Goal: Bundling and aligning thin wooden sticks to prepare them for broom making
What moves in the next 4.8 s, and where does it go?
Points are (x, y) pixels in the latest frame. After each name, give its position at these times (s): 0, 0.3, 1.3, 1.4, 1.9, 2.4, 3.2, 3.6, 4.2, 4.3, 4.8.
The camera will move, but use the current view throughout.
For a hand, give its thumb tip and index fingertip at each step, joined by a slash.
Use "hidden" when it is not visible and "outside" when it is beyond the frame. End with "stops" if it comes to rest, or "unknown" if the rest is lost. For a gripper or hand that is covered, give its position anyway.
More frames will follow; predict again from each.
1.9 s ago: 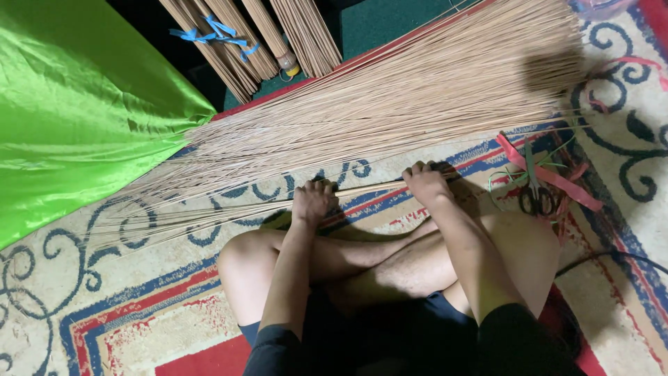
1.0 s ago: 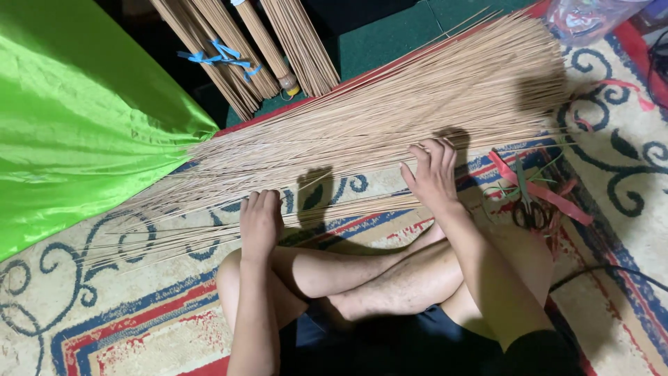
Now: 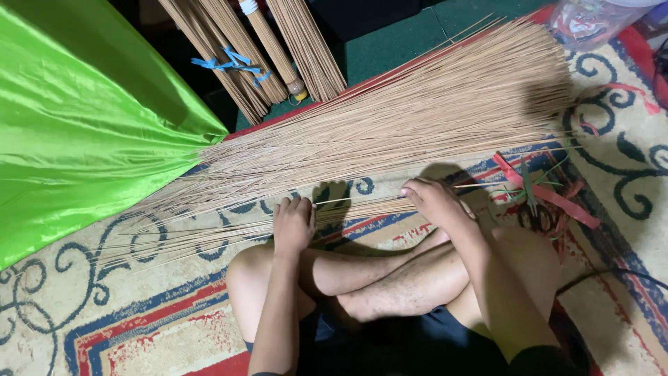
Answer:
left hand: (315, 207)/(308, 210) (315, 207)/(306, 210) (324, 209)/(318, 209) (311, 206)/(305, 205) (296, 206)/(289, 210) (312, 208)/(305, 211) (323, 208)/(313, 211) (311, 206)/(302, 209) (324, 208)/(315, 207) (327, 209)/(318, 209) (313, 212)/(306, 206)
right hand: (403, 191)/(404, 194) (408, 194)/(418, 199) (390, 205)/(390, 205) (400, 196)/(398, 194) (408, 188)/(409, 187) (394, 204)/(391, 202) (383, 209)/(384, 209) (386, 202)/(388, 202) (382, 201)/(386, 200) (382, 202)/(388, 201) (394, 195)/(397, 193)

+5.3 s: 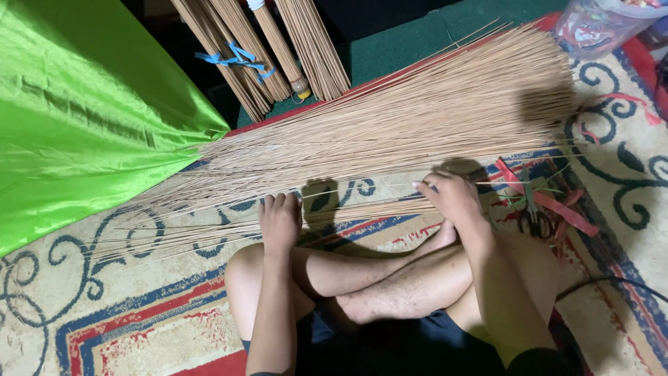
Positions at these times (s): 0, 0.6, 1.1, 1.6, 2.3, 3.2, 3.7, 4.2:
single thin wooden stick: (330, 191) (341, 206) (342, 205) (337, 198) (334, 187) (333, 193) (334, 194) (327, 193)
left hand: (301, 204)/(292, 206) (328, 210)/(318, 213) (330, 209)/(320, 212) (321, 206)/(313, 208) (317, 208)/(309, 203) (314, 203)/(307, 206) (314, 203)/(306, 204) (300, 206)/(291, 207)
right hand: (417, 187)/(424, 187) (400, 195)/(405, 198) (398, 201)/(401, 200) (406, 195)/(408, 195) (413, 183)/(421, 186) (402, 193)/(406, 195) (396, 195)/(398, 191) (416, 192)/(416, 190)

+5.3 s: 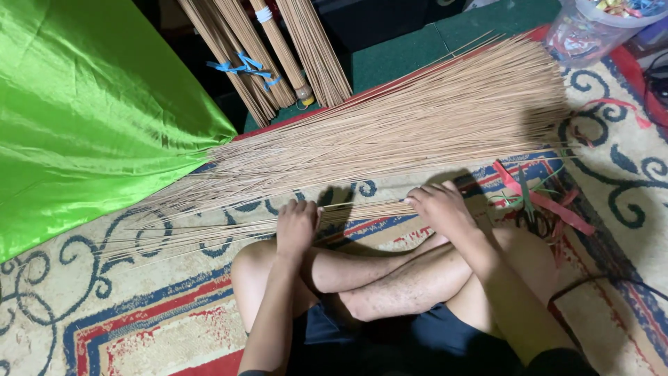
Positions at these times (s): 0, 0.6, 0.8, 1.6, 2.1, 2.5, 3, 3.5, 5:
small bundle of thin wooden sticks: (343, 213) (343, 213) (343, 213) (343, 213) (339, 217) (335, 209) (330, 206) (330, 208) (326, 202)
single thin wooden stick: (338, 205) (334, 200) (328, 194) (336, 204) hidden hidden hidden hidden hidden
left hand: (321, 210)/(312, 212) (310, 208)/(304, 209) (295, 201)/(290, 205) (302, 211)/(301, 211) (314, 215)/(316, 214) (312, 212)/(314, 210) (300, 219)/(292, 216) (303, 216)/(299, 217) (296, 200)/(289, 208)
right hand: (409, 201)/(411, 199) (423, 199)/(418, 197) (424, 191)/(417, 191) (400, 217)/(399, 198) (406, 213)/(404, 203) (404, 207)/(402, 199) (458, 158)/(440, 160) (449, 157)/(430, 162) (469, 157)/(446, 161)

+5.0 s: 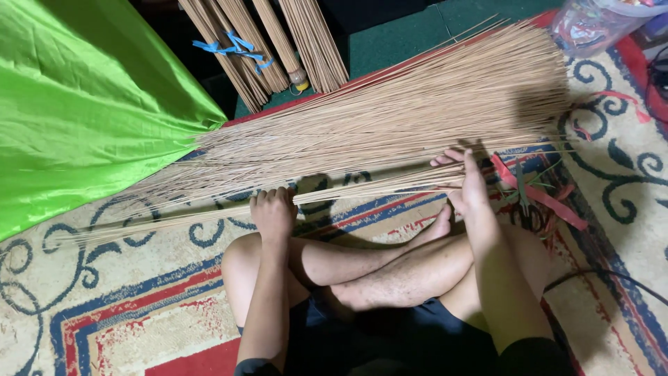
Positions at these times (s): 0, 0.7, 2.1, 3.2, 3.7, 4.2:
small bundle of thin wooden sticks: (322, 194) (326, 203) (332, 196) (337, 205) stops
single thin wooden stick: hidden hidden hidden hidden (346, 172) (345, 187)
left hand: (290, 191)/(283, 200) (283, 207)/(274, 211) (310, 201)/(306, 202) (319, 194)/(313, 180) (318, 199)/(312, 190) (309, 194)/(303, 185)
right hand: (471, 150)/(447, 153) (491, 146)/(464, 151) (403, 196)/(405, 190) (397, 188)/(401, 171) (403, 188)/(404, 167) (409, 188)/(409, 177)

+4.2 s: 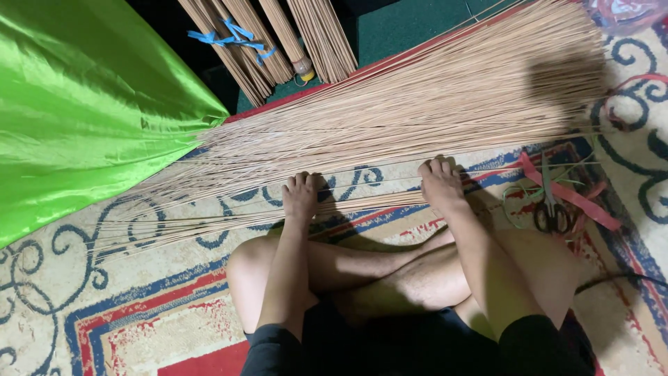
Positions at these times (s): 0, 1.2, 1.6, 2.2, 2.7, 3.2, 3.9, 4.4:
left hand: (315, 193)/(309, 184) (284, 215)/(275, 211) (306, 211)/(296, 208) (308, 204)/(301, 206) (317, 209)/(311, 209) (309, 206)/(302, 208) stops
right hand: (421, 187)/(422, 174) (447, 192)/(452, 195) (427, 196)/(435, 198) (420, 189)/(428, 189) (412, 199)/(412, 198) (418, 188)/(420, 187) (414, 193)/(413, 190) (415, 195)/(413, 191)

